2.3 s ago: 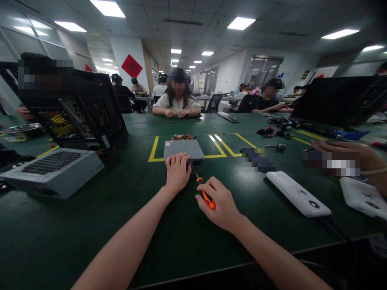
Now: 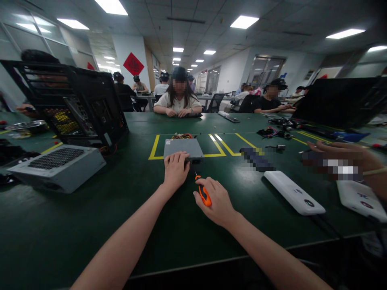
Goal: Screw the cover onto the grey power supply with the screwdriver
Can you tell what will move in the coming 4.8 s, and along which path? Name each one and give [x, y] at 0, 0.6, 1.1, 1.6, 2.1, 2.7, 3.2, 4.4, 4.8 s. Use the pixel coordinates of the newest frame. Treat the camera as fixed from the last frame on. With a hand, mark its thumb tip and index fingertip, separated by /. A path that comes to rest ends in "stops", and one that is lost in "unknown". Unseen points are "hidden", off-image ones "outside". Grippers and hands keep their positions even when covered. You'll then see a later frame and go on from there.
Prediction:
orange and black screwdriver: [201, 187] [197, 196] [193, 190] [193, 189] [195, 188] [195, 187] [195, 188] [225, 166] [207, 179]
left hand: [187, 163]/[189, 156] [182, 168]/[185, 160] [181, 165]/[183, 158] [181, 164]/[183, 158] [181, 164]/[183, 157] [181, 164]/[184, 157] [181, 164]/[184, 157] [183, 169]/[185, 166] [181, 169]/[186, 166]
right hand: [197, 194]/[197, 185] [195, 203]/[192, 197] [190, 198]/[191, 194] [189, 201]/[188, 193] [191, 196]/[191, 188] [193, 197]/[191, 191] [193, 196]/[192, 191] [229, 166]/[224, 166] [208, 180]/[205, 179]

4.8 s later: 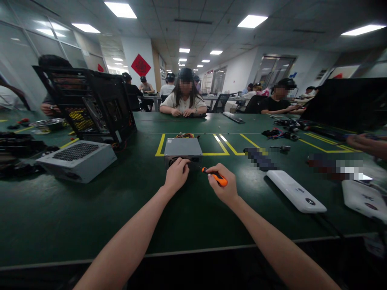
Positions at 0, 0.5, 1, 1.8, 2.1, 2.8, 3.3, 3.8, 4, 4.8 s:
orange and black screwdriver: [210, 173] [215, 171] [217, 169] [207, 174] [205, 174] [199, 180] [200, 180] [200, 180] [202, 177] [217, 173]
left hand: [186, 165]/[190, 162] [187, 166]/[191, 164] [200, 176]/[203, 173] [198, 176]/[199, 175] [194, 175]/[196, 173] [192, 168]/[193, 162] stops
right hand: [211, 175]/[209, 173] [215, 173]/[213, 171] [218, 173]/[214, 171] [205, 178]/[203, 175] [205, 178]/[203, 175] [196, 186]/[196, 180] [198, 187]/[197, 183] [198, 186]/[197, 184] [199, 184]/[197, 177] [218, 174]/[215, 173]

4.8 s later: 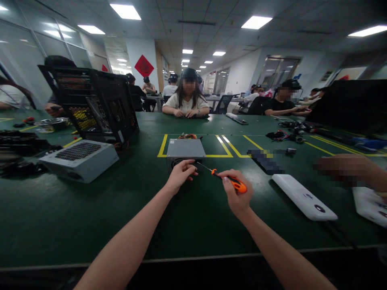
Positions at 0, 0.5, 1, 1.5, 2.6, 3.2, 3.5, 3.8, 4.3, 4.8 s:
orange and black screwdriver: [222, 176] [225, 177] [224, 177] [224, 176] [221, 177] [218, 176] [217, 177] [216, 178] [213, 180] [211, 182]
left hand: [195, 169]/[195, 161] [196, 172]/[199, 161] [196, 172]/[200, 161] [195, 170]/[199, 158] [196, 171]/[199, 173] [197, 172]/[200, 173] [197, 173]/[198, 172] [194, 170]/[197, 165] [189, 167]/[193, 156] [189, 168]/[192, 155]
right hand: [224, 178]/[220, 177] [229, 173]/[225, 176] [229, 172]/[224, 175] [228, 173]/[226, 174] [219, 179]/[218, 176] [216, 180]/[215, 176] [215, 181]/[213, 177] [214, 184]/[213, 181] [211, 185]/[211, 182] [209, 188]/[208, 185]

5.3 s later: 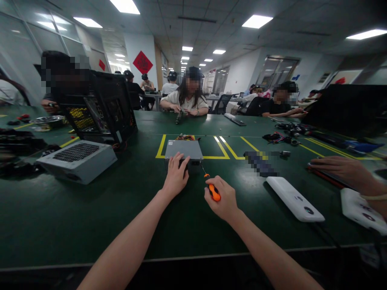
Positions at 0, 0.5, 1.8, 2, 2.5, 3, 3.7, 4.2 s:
orange and black screwdriver: [210, 184] [213, 181] [208, 186] [207, 190] [209, 198] [206, 198] [210, 201] [209, 202]
left hand: [186, 170]/[190, 158] [186, 170]/[191, 157] [184, 172]/[190, 159] [183, 173]/[189, 160] [181, 179]/[188, 165] [181, 178]/[187, 165] [178, 177]/[183, 165] [186, 180]/[192, 166]
right hand: [207, 189]/[206, 186] [211, 186]/[210, 183] [206, 192]/[207, 184] [205, 197]/[204, 189] [207, 204]/[205, 199] [203, 205]/[202, 199] [209, 207]/[209, 201] [207, 208]/[206, 205]

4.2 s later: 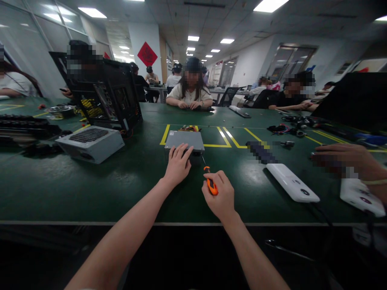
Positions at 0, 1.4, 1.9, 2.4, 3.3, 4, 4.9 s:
right hand: [206, 182]/[205, 179] [204, 180]/[204, 177] [206, 180]/[207, 175] [207, 181]/[207, 174] [207, 181]/[208, 176] [208, 181]/[207, 176] [213, 180]/[213, 173]

